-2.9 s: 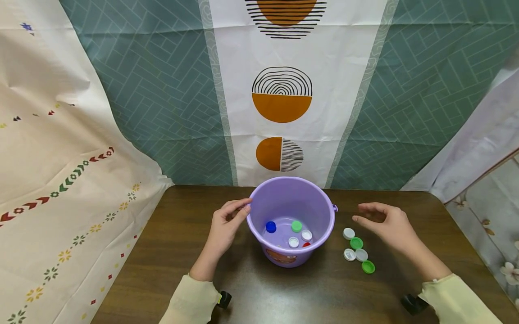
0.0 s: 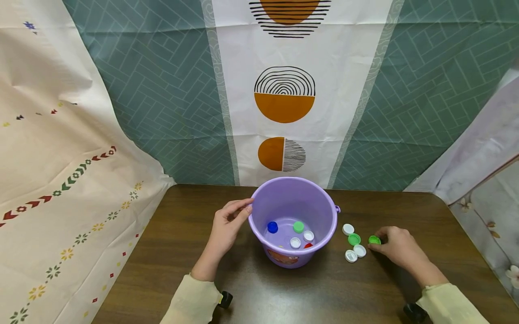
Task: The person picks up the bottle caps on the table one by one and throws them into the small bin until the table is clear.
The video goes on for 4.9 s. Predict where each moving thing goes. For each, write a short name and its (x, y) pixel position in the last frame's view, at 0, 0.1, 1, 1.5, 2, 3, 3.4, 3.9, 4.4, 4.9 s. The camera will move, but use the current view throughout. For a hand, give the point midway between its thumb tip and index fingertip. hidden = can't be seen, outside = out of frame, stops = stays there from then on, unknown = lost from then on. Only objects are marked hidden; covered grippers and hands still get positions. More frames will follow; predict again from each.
lime green bottle cap: (375, 240) (375, 238) (363, 203) (354, 195) (349, 189) (322, 186) (309, 188) (299, 191) (291, 194) (286, 244)
right hand: (371, 244) (371, 241) (358, 206) (350, 198) (345, 191) (316, 188) (304, 191) (294, 195) (286, 198) (287, 194)

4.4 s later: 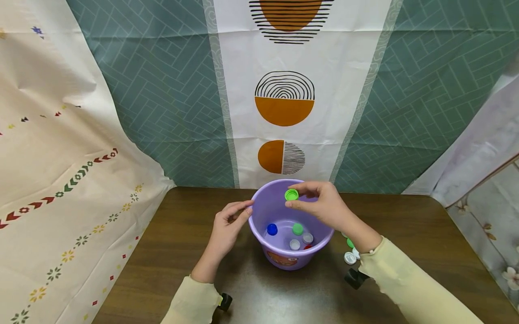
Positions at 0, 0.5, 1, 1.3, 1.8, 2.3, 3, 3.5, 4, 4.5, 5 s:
lime green bottle cap: (291, 195) (285, 246) stops
right hand: (286, 199) (287, 196) (298, 194) (318, 190) (349, 193) (362, 215) (366, 242) (364, 256) (360, 259) (357, 257) (355, 254)

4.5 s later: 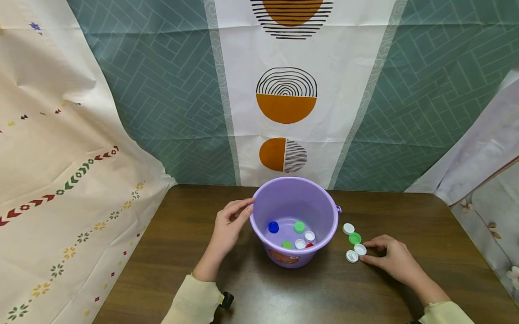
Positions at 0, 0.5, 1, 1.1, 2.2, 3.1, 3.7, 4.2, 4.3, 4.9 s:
white bottle cap: (360, 249) (358, 247) (362, 240) (364, 238) (362, 208) (349, 187) (330, 182) (311, 184) (308, 185) (296, 189)
right hand: (359, 253) (356, 250) (360, 244) (361, 242) (361, 212) (347, 190) (327, 186) (308, 188) (305, 189) (294, 193)

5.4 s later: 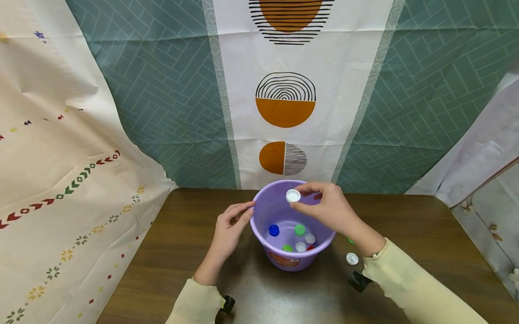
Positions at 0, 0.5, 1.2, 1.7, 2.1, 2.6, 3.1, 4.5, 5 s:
white bottle cap: (293, 195) (291, 210) (294, 237) stops
right hand: (290, 200) (290, 199) (298, 195) (318, 192) (340, 192) (363, 202) (365, 220) (355, 240) (354, 240)

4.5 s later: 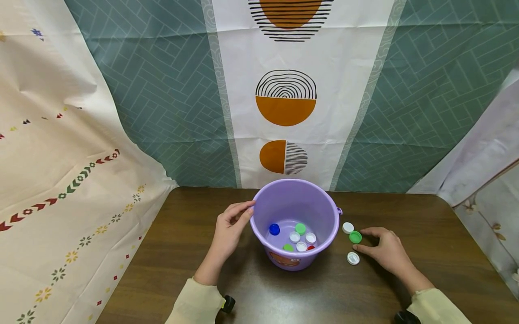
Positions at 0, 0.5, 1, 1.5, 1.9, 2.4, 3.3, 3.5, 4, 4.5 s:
green bottle cap: (355, 237) (356, 236) (355, 236) (358, 235) (363, 226) (362, 211) (348, 192) (343, 190) (323, 190) (306, 196)
right hand: (356, 239) (355, 240) (354, 239) (357, 238) (360, 228) (360, 214) (345, 196) (340, 193) (320, 192) (304, 198)

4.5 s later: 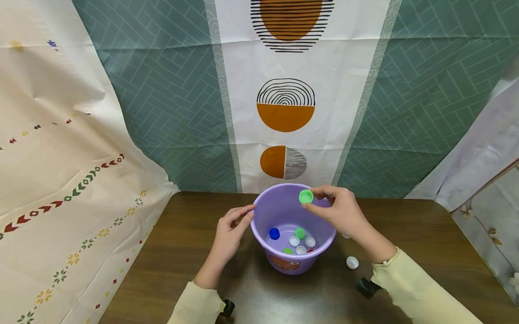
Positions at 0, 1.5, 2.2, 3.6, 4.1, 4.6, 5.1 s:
green bottle cap: (306, 197) (287, 204) (274, 242) stops
right hand: (303, 200) (284, 209) (288, 202) (348, 208) (360, 227) (357, 246) (354, 263)

